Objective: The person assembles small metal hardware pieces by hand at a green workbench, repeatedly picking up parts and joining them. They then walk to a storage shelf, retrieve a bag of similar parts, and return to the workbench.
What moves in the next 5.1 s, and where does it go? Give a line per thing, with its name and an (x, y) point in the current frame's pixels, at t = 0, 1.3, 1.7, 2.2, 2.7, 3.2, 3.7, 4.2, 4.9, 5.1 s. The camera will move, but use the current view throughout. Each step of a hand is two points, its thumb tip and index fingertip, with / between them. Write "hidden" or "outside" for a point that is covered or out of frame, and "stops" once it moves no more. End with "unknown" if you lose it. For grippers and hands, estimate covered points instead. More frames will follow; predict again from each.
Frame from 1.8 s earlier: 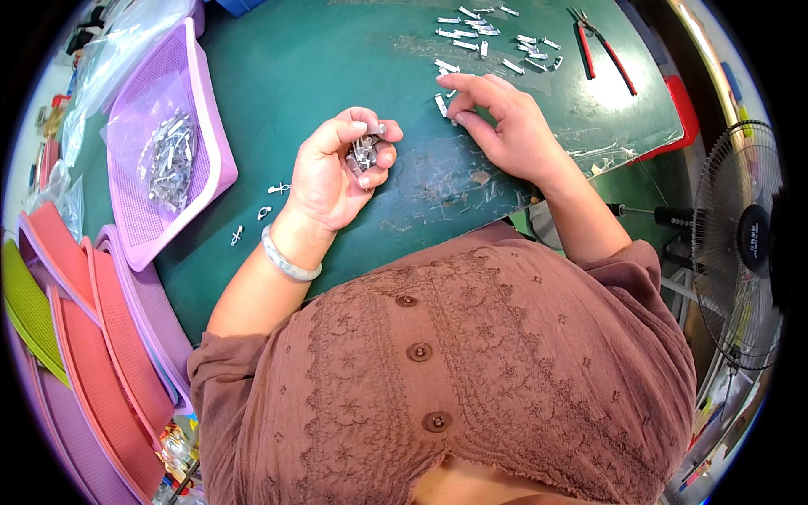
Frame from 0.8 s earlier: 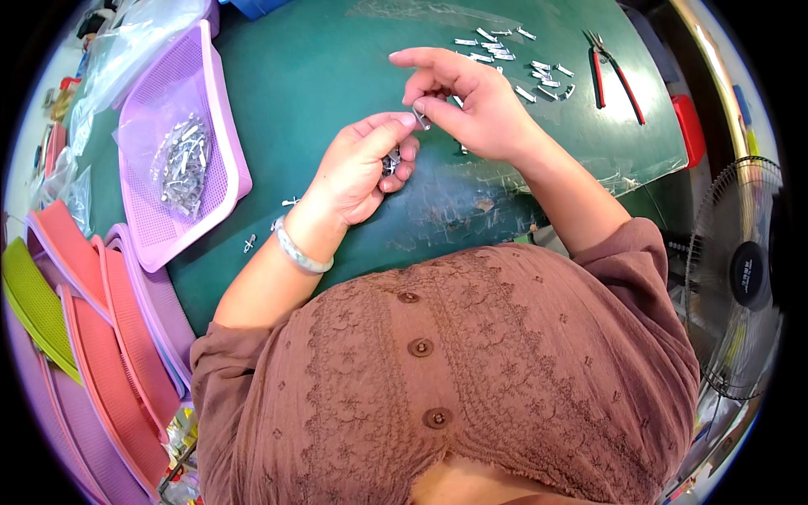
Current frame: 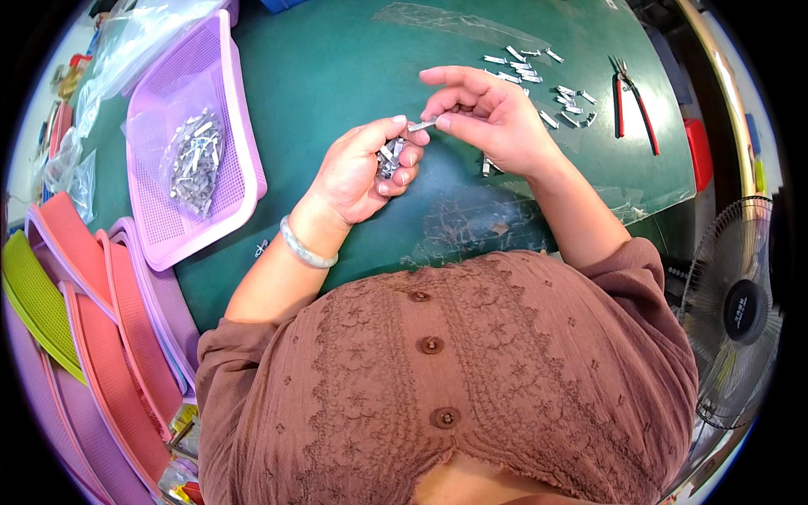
handful of small metal clips: (390, 157) (386, 162) (388, 165) (388, 168) (375, 138) (375, 150) (390, 163) (401, 178) (400, 160) (407, 167)
small silver metal clip: (420, 125) (421, 125) (422, 120) (424, 126) (420, 121) (387, 130) hidden hidden hidden hidden
small silver metal clip: hidden hidden hidden hidden hidden (489, 135) (485, 140) (475, 144) (464, 154) (452, 154)
left hand: (400, 119)/(419, 138) (403, 122)/(413, 139) (408, 127)/(414, 134) (412, 128)/(419, 130) (411, 129)/(410, 117) (375, 120)/(388, 121) (400, 130)/(409, 133) (424, 148)/(430, 145) (440, 157)/(443, 154) (451, 167)/(446, 163)
right hand: (444, 120)/(425, 82) (441, 121)/(427, 81) (441, 125)/(427, 82) (438, 132)/(426, 83) (445, 127)/(432, 75) (511, 108)/(490, 75) (504, 135)/(485, 106) (496, 140)/(474, 111) (467, 151)/(444, 112) (455, 147)/(436, 108)

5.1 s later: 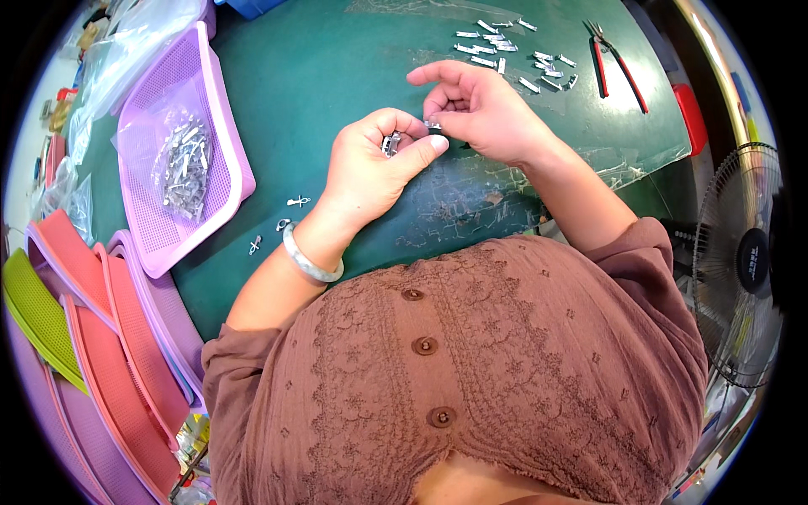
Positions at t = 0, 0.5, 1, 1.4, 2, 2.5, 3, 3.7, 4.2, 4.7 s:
handful of small metal clips: (390, 144) (391, 143) (385, 140) (376, 135) (375, 139) (369, 139) (372, 140) (376, 141) stops
small silver metal clip: (433, 125) (426, 125) (416, 115) (415, 117) (421, 124) (424, 120) stops
left hand: (434, 138)/(428, 135) (429, 136)/(415, 132) (416, 123)/(417, 135) (409, 121)/(414, 124) (413, 127)/(419, 131) (407, 120)/(416, 126) (409, 123)/(416, 126) (409, 127)/(414, 120) stops
right hand: (437, 121)/(414, 85) (433, 120)/(409, 85) (423, 128)/(403, 94) (435, 123)/(410, 75) (438, 123)/(411, 82) (448, 119)/(433, 80) (446, 115)/(430, 86) (447, 125)/(432, 84) (449, 124)/(442, 76) (451, 121)/(444, 76)

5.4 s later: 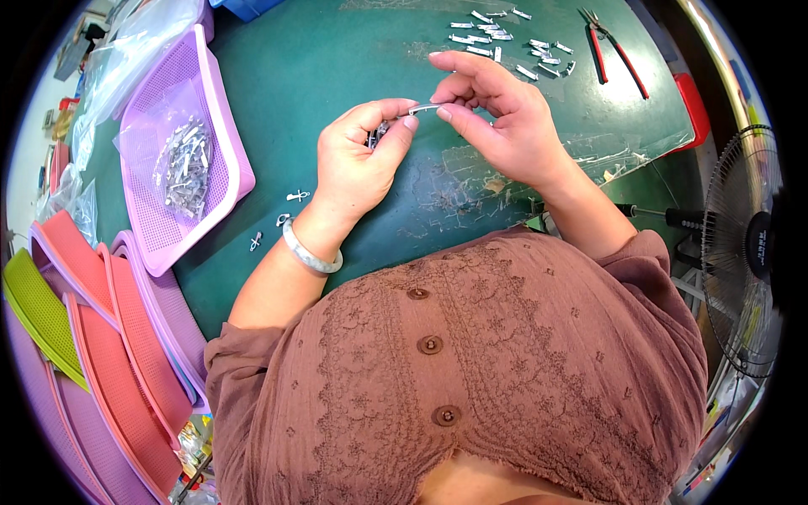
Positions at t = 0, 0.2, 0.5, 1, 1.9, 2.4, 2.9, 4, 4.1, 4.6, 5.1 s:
handful of small metal clips: (377, 133) (377, 133) (378, 134) (376, 132) (380, 142) (389, 152) (392, 158) (397, 169) (397, 169) (392, 162) (387, 157)
small silver metal clip: (423, 107) (423, 108) (425, 113) (426, 116) (389, 124) hidden hidden hidden hidden hidden hidden
small silver metal clip: hidden hidden hidden hidden (457, 107) (460, 113) (428, 114) (436, 137) (432, 131) (427, 112) (424, 109)
left hand: (411, 124)/(411, 111) (409, 122)/(411, 108) (414, 119)/(416, 110) (414, 115)/(416, 112) (375, 106)/(396, 107) (403, 114)/(417, 113) (410, 108)/(422, 112) (421, 118)/(437, 137) (419, 116)/(436, 135) (415, 118)/(424, 127) (403, 109)/(415, 126)

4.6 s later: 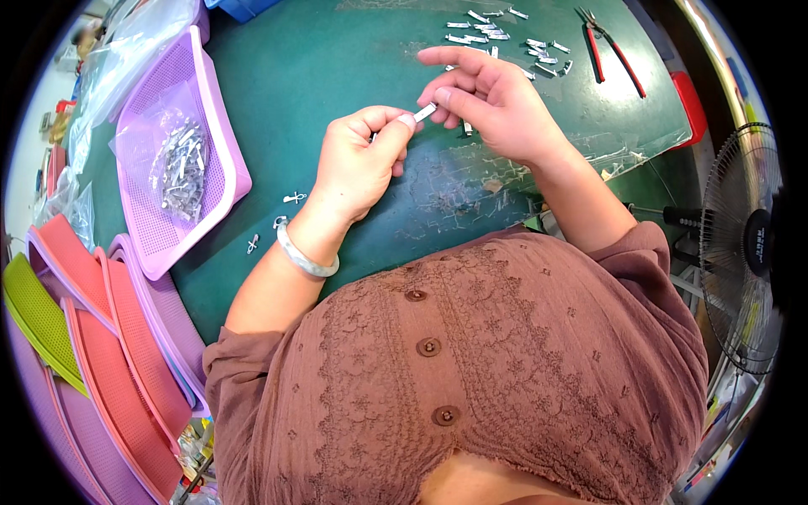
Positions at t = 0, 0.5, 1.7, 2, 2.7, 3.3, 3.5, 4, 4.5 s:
handful of small metal clips: (389, 164) (384, 158) (385, 159) (386, 158) (390, 161) (233, 149) (106, 118) hidden hidden
left hand: (412, 119)/(422, 128) (400, 110)/(412, 127) (404, 114)/(416, 123) (405, 114)/(417, 119) (406, 114)/(416, 107) (215, 93)/(222, 112) (96, 84)/(107, 76) (178, 100)/(176, 107) (163, 134)/(160, 150)
right hand: (441, 94)/(423, 64) (448, 99)/(424, 64) (442, 113)/(428, 51) (441, 118)/(428, 52) (445, 123)/(438, 45) (317, 67)/(283, 43) (197, 96)/(184, 85) (197, 130)/(180, 137) outside

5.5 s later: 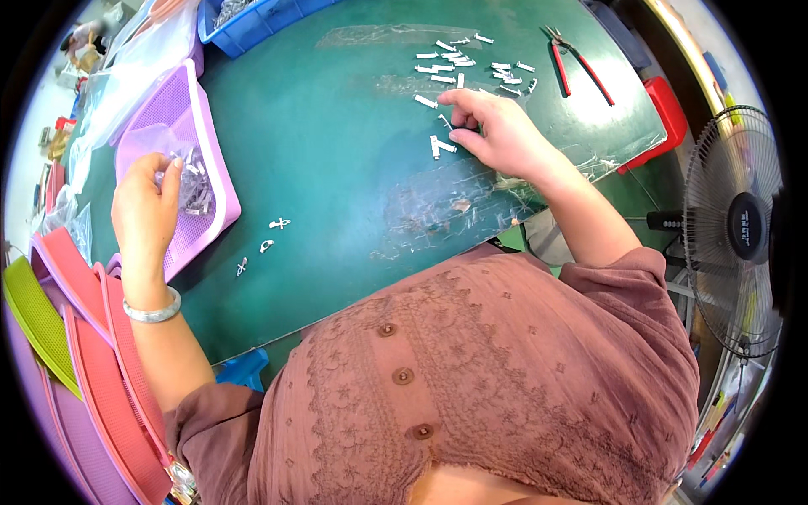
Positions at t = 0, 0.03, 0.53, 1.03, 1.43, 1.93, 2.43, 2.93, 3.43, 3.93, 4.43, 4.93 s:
small silver metal clip: (444, 121) (444, 121) (435, 121) (394, 136) (393, 136) (390, 134) (384, 136) (383, 137) (390, 137) (389, 139) (365, 147) (366, 149)
left hand: (172, 164)/(165, 169) (171, 162)/(164, 165) (347, 161)/(349, 133) (379, 143)/(384, 139) (372, 137)/(382, 142) (363, 133)/(381, 141) (363, 136)/(380, 144) (363, 137)/(377, 143) (375, 144)/(380, 137) (378, 148)/(381, 134) (352, 140)/(365, 135) (356, 142)/(368, 132)
right hand: (460, 128)/(444, 101) (459, 129)/(444, 101) (454, 125)/(439, 97) (419, 127)/(403, 105) (410, 131)/(395, 106) (407, 127)/(394, 99) (406, 129)/(393, 96) (407, 134)/(393, 94) (413, 136)/(400, 93) (413, 141)/(401, 92) (457, 101)/(440, 71) (438, 106)/(421, 84)

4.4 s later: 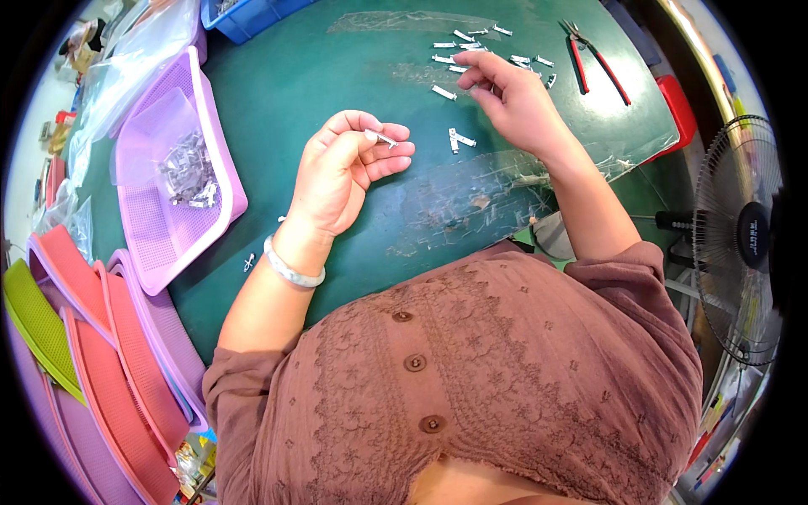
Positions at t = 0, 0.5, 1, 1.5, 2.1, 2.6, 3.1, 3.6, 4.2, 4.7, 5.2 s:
small silver metal clip: (384, 139) (384, 140) (381, 157) hidden hidden (367, 143) (369, 144) (370, 143) (375, 145) (377, 148) (386, 165)
small silver metal clip: (444, 92) (439, 100) (425, 115) (411, 135) (413, 131) (410, 132) (412, 129) (410, 133) (413, 142) (414, 141) (393, 159)
left hand: (370, 131)/(383, 126) (374, 133)/(386, 123) (380, 134)/(391, 121) (395, 134)/(403, 132) (391, 132)/(399, 127) (397, 138)/(402, 129) (401, 142)/(406, 129) (401, 143)/(405, 125) (407, 144)/(409, 128) (408, 148)/(410, 129) (388, 142)/(400, 134)
right hand: (478, 94)/(461, 62) (457, 97)/(440, 74) (447, 115)/(428, 80) (430, 133)/(411, 94) (435, 125)/(417, 95) (434, 129)/(421, 90) (440, 130)/(427, 79) (439, 133)/(431, 73) (479, 123)/(460, 85) (481, 126)/(460, 87) (478, 143)/(464, 102)

